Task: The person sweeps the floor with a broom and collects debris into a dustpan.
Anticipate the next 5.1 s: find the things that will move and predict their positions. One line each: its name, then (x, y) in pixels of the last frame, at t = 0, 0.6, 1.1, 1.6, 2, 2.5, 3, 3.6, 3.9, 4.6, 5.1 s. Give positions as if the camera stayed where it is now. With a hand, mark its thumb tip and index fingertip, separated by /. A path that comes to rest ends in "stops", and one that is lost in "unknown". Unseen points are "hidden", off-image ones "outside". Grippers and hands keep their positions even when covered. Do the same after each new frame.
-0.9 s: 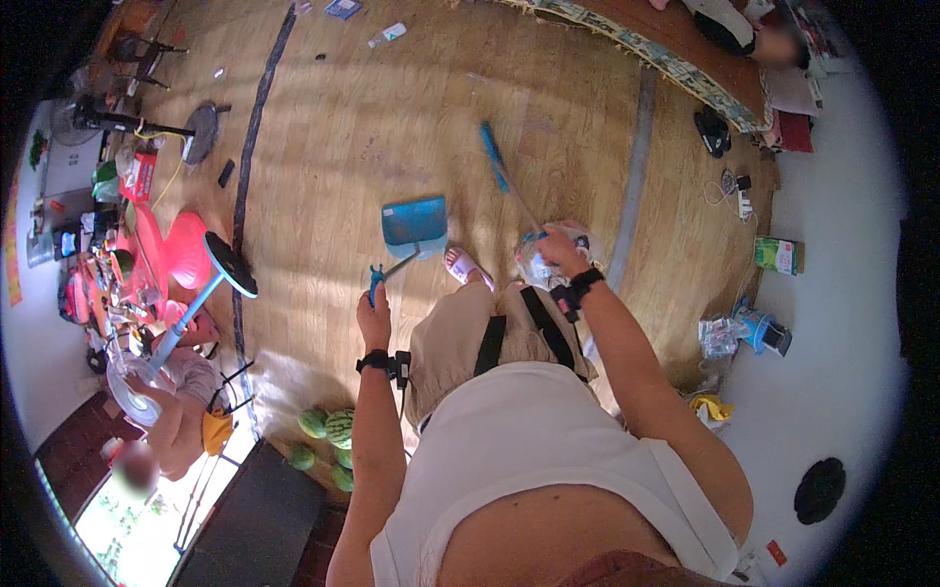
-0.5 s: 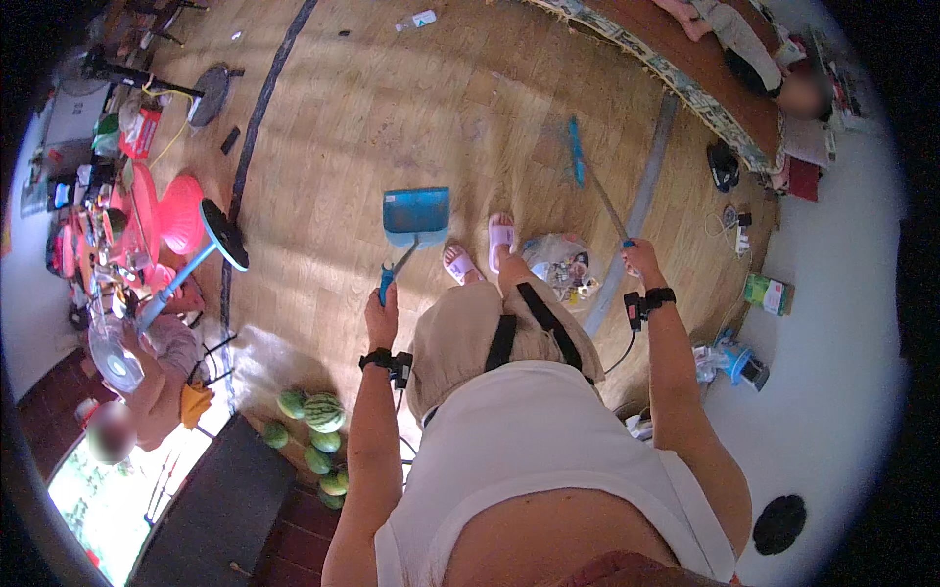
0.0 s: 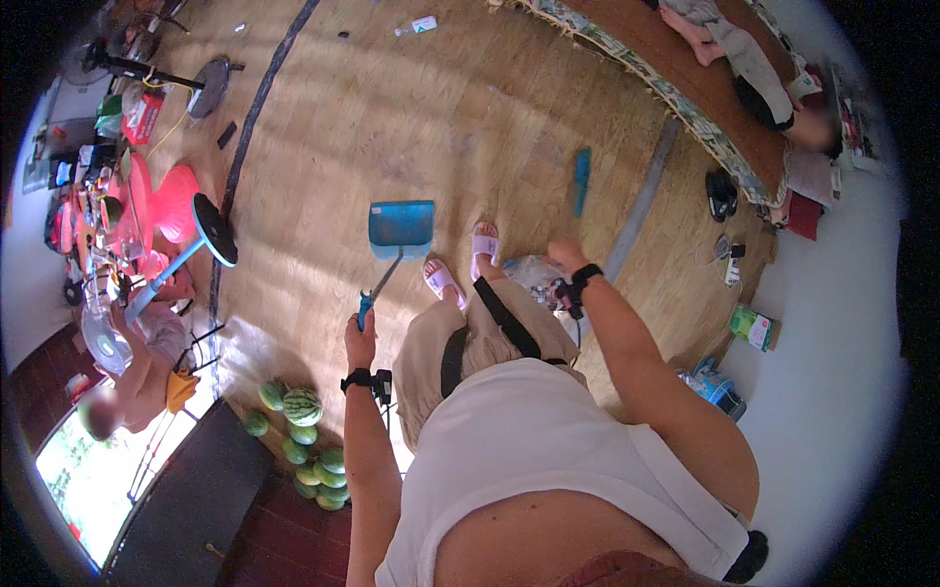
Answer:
blue long-handled dustpan: (401, 230) (390, 243) (386, 245) (381, 249) (387, 247) (379, 255) (374, 254) (387, 238) (406, 218) (465, 139) (433, 159)
blue broom with metal handle: (580, 192) (496, 159) (532, 178) (506, 173) (554, 239) (506, 224) (458, 214) (507, 171) (487, 126) (653, 136) (519, 98)
left hand: (370, 312)/(369, 323) (372, 313)/(371, 327) (377, 318)/(374, 329) (371, 320)/(370, 331) (368, 321)/(365, 333) (358, 317)/(357, 329) (362, 316)/(360, 330) (364, 303)/(362, 317) (376, 296)/(377, 312) (404, 258)/(410, 276) (408, 263)/(412, 279)
right hand: (549, 254)/(555, 257) (581, 250)/(581, 247) (532, 255)/(536, 255) (585, 280)/(588, 280) (538, 305)/(541, 307) (543, 333)/(546, 333) (485, 287)/(491, 289) (526, 244)/(528, 244) (557, 208)/(550, 204) (651, 181)/(655, 182) (542, 183)/(544, 185)

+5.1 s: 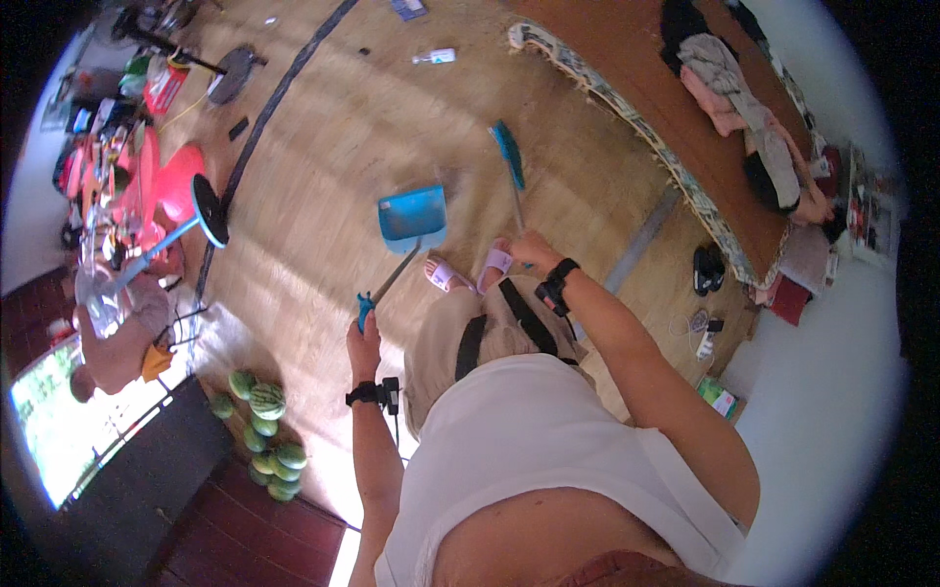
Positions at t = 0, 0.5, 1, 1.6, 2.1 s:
blue long-handled dustpan: (413, 219) (381, 227) (395, 213) (416, 192) (417, 192)
blue broom with metal handle: (511, 166) (538, 134) (515, 120) (555, 77) (533, 73)
left hand: (371, 314)/(374, 327) (363, 309)/(364, 319) (393, 318)/(403, 331) (416, 301)/(426, 313) (426, 308)/(437, 322)
right hand: (515, 255)/(518, 256) (602, 207)/(607, 193) (538, 195)/(542, 197) (615, 133)/(614, 137) (560, 137)/(560, 131)

